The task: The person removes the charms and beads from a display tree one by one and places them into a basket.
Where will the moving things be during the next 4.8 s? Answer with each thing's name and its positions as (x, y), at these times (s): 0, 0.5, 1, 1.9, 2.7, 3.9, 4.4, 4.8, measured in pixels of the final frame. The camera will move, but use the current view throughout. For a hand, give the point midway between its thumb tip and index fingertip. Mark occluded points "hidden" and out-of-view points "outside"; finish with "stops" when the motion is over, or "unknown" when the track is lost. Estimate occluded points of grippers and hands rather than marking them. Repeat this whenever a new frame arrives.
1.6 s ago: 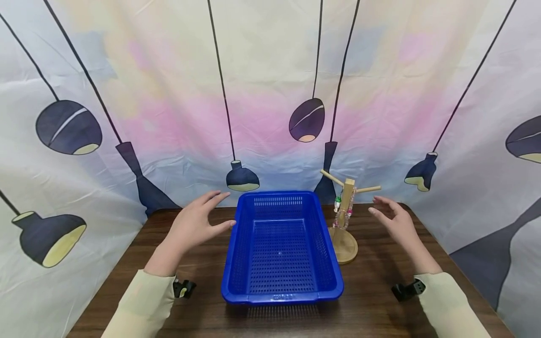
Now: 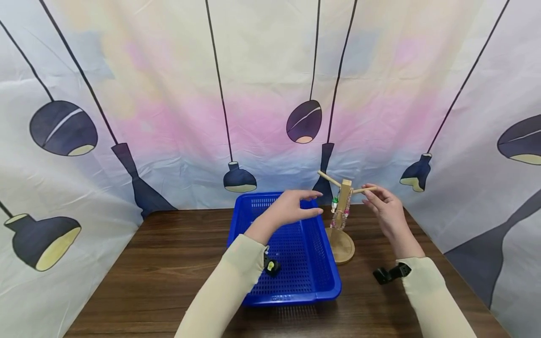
left hand: (316, 203) (323, 206) (327, 211) (330, 214) stops

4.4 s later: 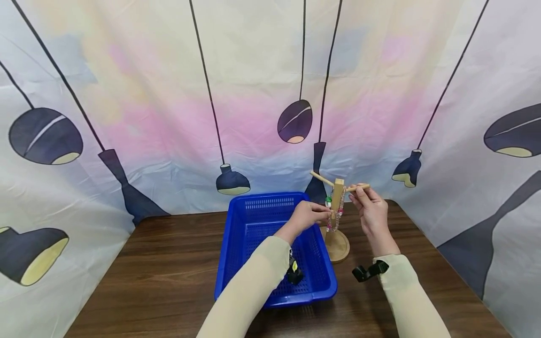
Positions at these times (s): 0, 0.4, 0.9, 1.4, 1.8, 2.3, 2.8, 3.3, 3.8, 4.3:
pink bead bracelet: (333, 222) (333, 221) (332, 224) (332, 225) (331, 226) (328, 228) (315, 228) (303, 231) (296, 234) (296, 238)
left hand: (325, 215) (325, 214) (326, 217) (326, 218) (326, 220) (323, 220) (311, 220) (297, 223) (290, 226) (290, 231)

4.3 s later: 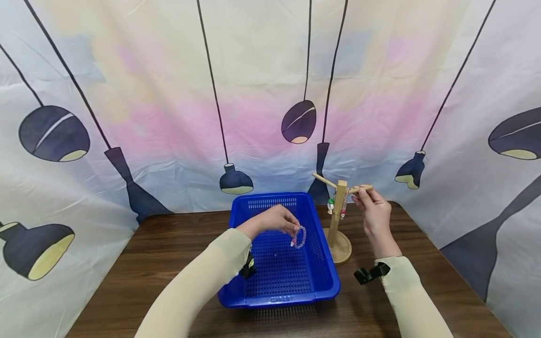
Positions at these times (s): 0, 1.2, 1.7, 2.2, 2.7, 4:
pink bead bracelet: (299, 238) (298, 245) (294, 247) (290, 246) stops
left hand: (293, 230) (292, 239) (286, 240) (278, 239) (273, 241) (279, 231)

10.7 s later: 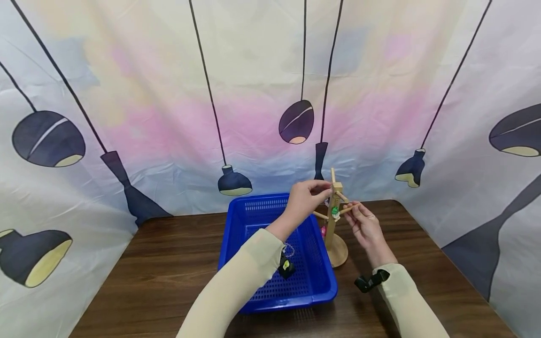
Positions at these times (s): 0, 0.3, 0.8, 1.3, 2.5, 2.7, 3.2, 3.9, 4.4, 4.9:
left hand: (326, 189) (326, 191) (327, 196) (329, 197) (330, 197) (331, 198) (332, 199) (334, 201) (335, 202) (337, 204)

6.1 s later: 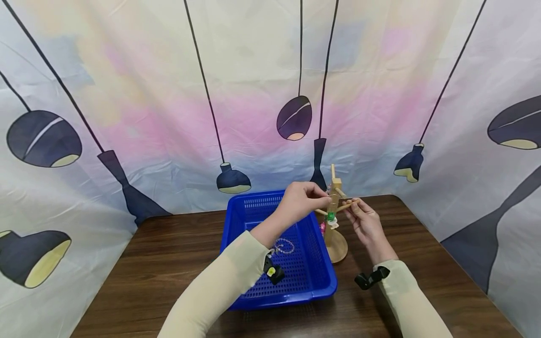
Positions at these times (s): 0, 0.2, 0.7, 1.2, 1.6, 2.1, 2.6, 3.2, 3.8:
green and white keychain charm: (331, 217) (319, 215) (297, 215) (279, 213) (277, 216) (271, 224) (266, 232) stops
left hand: (324, 201) (314, 202) (288, 203) (270, 202) (268, 206) (258, 217) (256, 224) stops

